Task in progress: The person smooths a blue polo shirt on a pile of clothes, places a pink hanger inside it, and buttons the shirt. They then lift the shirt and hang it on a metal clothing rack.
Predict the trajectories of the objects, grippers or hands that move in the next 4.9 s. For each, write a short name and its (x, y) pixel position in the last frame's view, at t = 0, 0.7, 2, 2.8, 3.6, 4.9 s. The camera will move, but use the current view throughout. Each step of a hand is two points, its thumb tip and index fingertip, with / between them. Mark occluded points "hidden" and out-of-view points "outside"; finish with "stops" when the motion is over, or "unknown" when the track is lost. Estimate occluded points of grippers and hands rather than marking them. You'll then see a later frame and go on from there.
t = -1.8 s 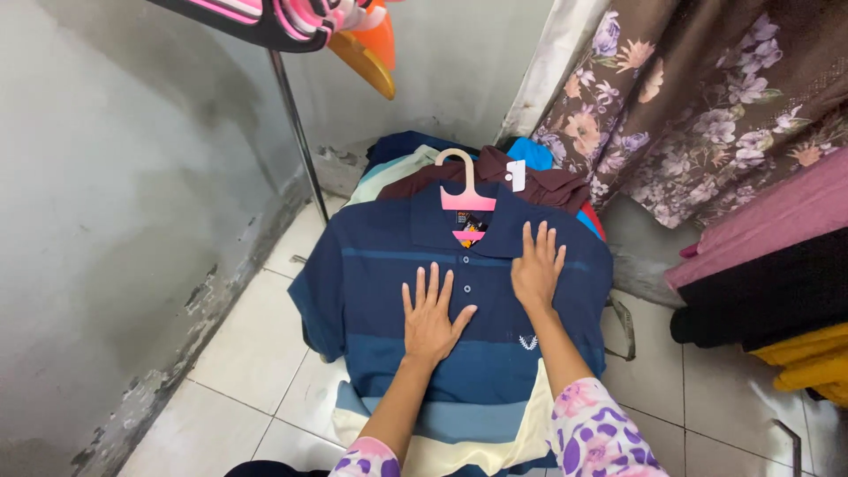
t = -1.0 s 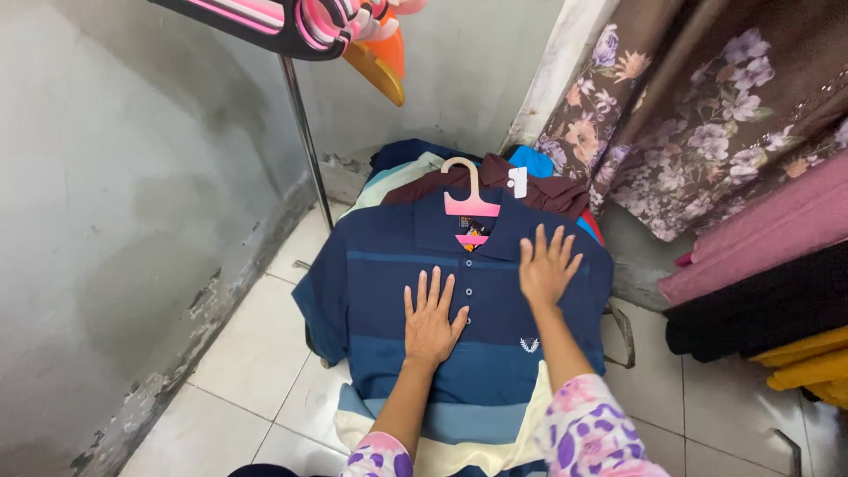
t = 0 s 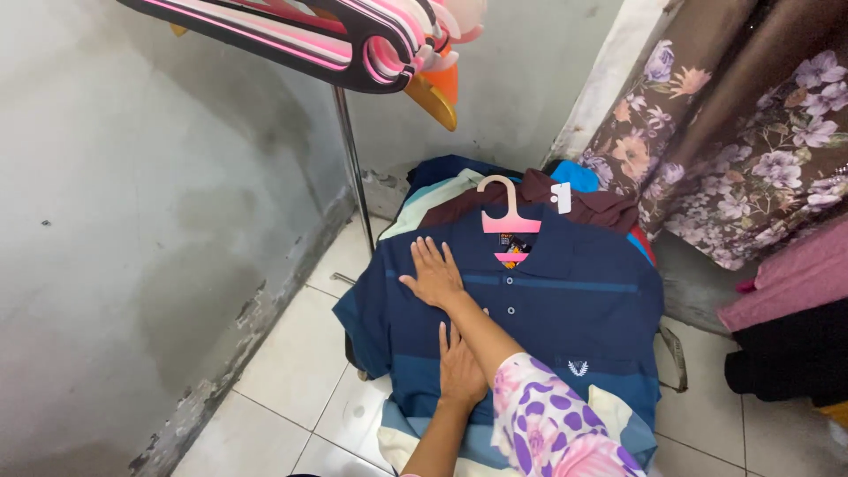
right hand: (405, 276)/(416, 244) (410, 325)/(403, 307) (567, 258)/(582, 237) (532, 234)/(563, 216) (456, 300)/(455, 271) (554, 292)/(567, 275)

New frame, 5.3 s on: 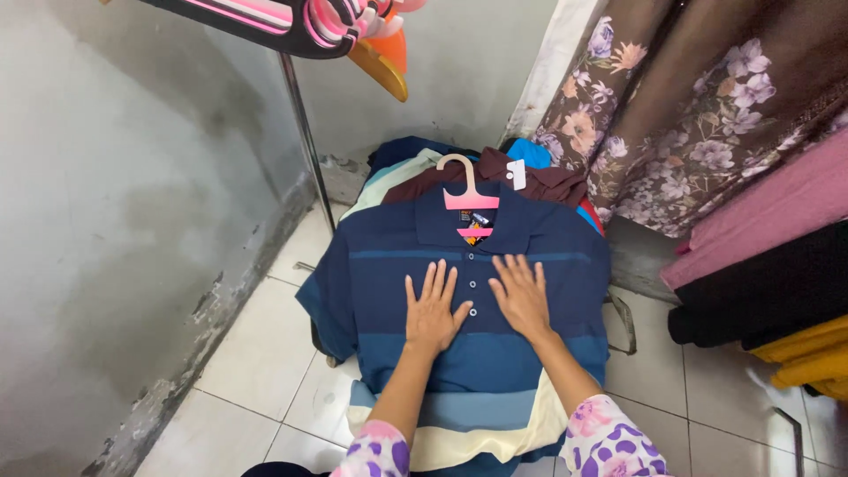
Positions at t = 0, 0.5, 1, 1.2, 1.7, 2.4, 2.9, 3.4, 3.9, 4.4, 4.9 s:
left hand: (472, 303)/(455, 271) (466, 294)/(444, 262) (454, 315)/(435, 286) (453, 319)/(433, 290) (450, 321)/(431, 293) (448, 324)/(429, 294) (447, 326)/(428, 296) (444, 327)/(422, 294) (372, 251)/(341, 247) (438, 239)/(409, 219) (435, 282)/(406, 259)
right hand: (492, 282)/(496, 258) (467, 282)/(471, 254) (451, 280)/(457, 252) (447, 287)/(456, 255) (438, 289)/(444, 254) (492, 268)/(500, 253) (506, 260)/(524, 232) (507, 236)/(528, 213) (504, 240)/(524, 216) stops

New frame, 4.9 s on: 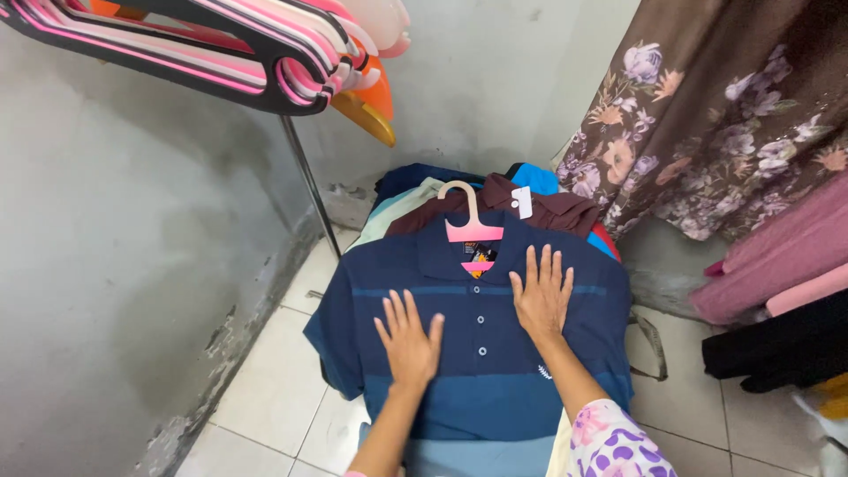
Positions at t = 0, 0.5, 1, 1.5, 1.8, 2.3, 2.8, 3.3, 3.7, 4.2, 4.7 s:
blue striped polo shirt: (477, 347) (477, 347) (477, 347) (477, 347) (477, 347) (477, 347) (477, 347) (475, 346) (473, 384) (474, 409) (487, 414)
pink plastic hanger: (474, 231) (474, 231) (474, 231) (474, 231) (474, 231) (474, 231) (474, 231) (487, 223) (490, 260) (486, 273) (506, 258)
left hand: (439, 317)/(409, 293) (466, 344)/(445, 308) (455, 336)/(439, 304) (446, 366)/(429, 334) (444, 375)/(423, 342) (476, 377)/(447, 339) (499, 380)/(480, 341) (488, 373)/(473, 342) (452, 266)/(427, 235) (440, 287)/(405, 273) (361, 295)/(360, 294)
right hand: (512, 273)/(531, 248) (480, 284)/(491, 253) (452, 314)/(453, 282) (441, 347)/(439, 314) (471, 363)/(466, 330) (534, 292)/(545, 272) (480, 238)/(482, 213) (510, 235)/(520, 215) (516, 270)/(523, 243) (520, 285)/(529, 253) (536, 270)/(547, 235)

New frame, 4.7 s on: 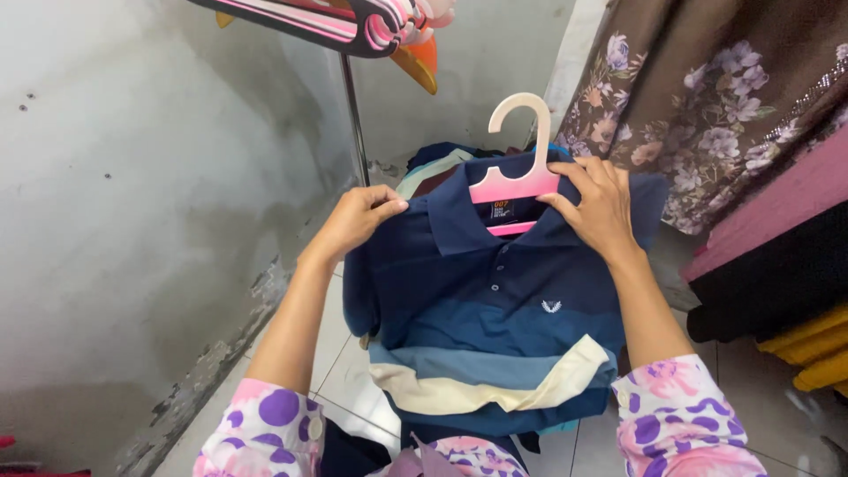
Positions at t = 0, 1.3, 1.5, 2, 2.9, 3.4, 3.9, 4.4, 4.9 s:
blue striped polo shirt: (493, 305) (500, 325) (501, 324) (493, 315) (486, 320) (512, 267) (452, 277) (312, 196) (265, 202)
pink plastic hanger: (517, 186) (525, 217) (529, 218) (505, 206) (486, 207) (514, 102) (368, 106) outside outside
left hand: (403, 204)/(401, 208) (454, 234)/(436, 225) (474, 241)/(436, 237) (458, 231)/(422, 235) (437, 233)/(406, 237) (396, 130)/(382, 108) (321, 126)/(282, 89) outside outside
right hand: (539, 196)/(550, 169) (553, 226)/(563, 196) (549, 228)/(560, 194) (471, 272)/(489, 237) (554, 211)/(565, 175) (635, 103)/(631, 58) (499, 103)/(482, 66) outside outside

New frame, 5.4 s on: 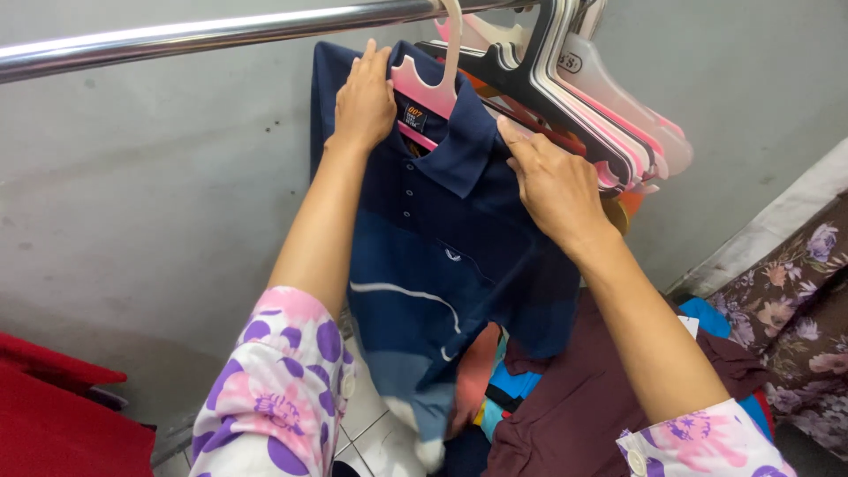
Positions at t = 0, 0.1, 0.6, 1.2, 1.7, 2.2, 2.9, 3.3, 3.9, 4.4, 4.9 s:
blue striped polo shirt: (437, 245) (433, 243) (434, 269) (434, 270) (421, 270) (421, 272) (417, 273) (412, 275) (403, 281) (400, 291) (393, 292)
pink plastic hanger: (427, 90) (426, 92) (425, 124) (429, 125) (421, 131) (415, 131) (408, 135) (403, 136) (397, 139) (389, 139) (379, 141)
left hand: (386, 84)/(384, 48) (387, 77)/(384, 52) (380, 82)/(373, 90) (363, 93)/(364, 93) (357, 99)/(360, 97) (353, 101)/(355, 99) (346, 106)/(348, 102) (342, 107)/(343, 103) (334, 109)/(337, 106) (328, 112)/(330, 107) (318, 112)/(320, 108)
right hand: (516, 162)/(506, 121) (508, 172)/(503, 130) (530, 217)/(532, 185) (510, 193)/(515, 149) (504, 186)/(496, 148) (499, 186)/(490, 149) (490, 190)/(480, 154) (485, 192)/(475, 156) (479, 194)/(469, 160) (471, 196)/(460, 161) (462, 202)/(450, 165)

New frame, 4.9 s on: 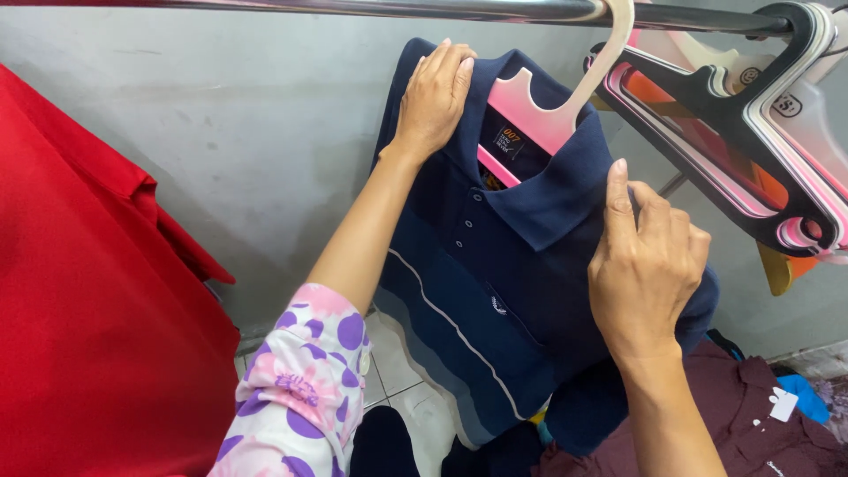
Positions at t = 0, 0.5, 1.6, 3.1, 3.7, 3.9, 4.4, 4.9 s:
blue striped polo shirt: (497, 278) (489, 280) (502, 305) (442, 306) (444, 264) (428, 247) (424, 218) (413, 225)
pink plastic hanger: (535, 114) (524, 113) (494, 117) (432, 114) (458, 95) (448, 87) (434, 95) (422, 90)
left hand: (471, 66)/(471, 60) (460, 64)/(461, 60) (443, 71)/(448, 68) (404, 77)/(411, 64) (513, 273)/(471, 265) (490, 284)/(438, 278) (411, 297)/(413, 223) (376, 305)/(389, 228)
right hand: (618, 208)/(621, 163) (605, 210)/(609, 164) (614, 244)/(568, 175) (479, 245)/(451, 156) (474, 117)/(474, 85) (462, 101)/(462, 66) (449, 93)/(442, 66) (444, 97)/(438, 67)

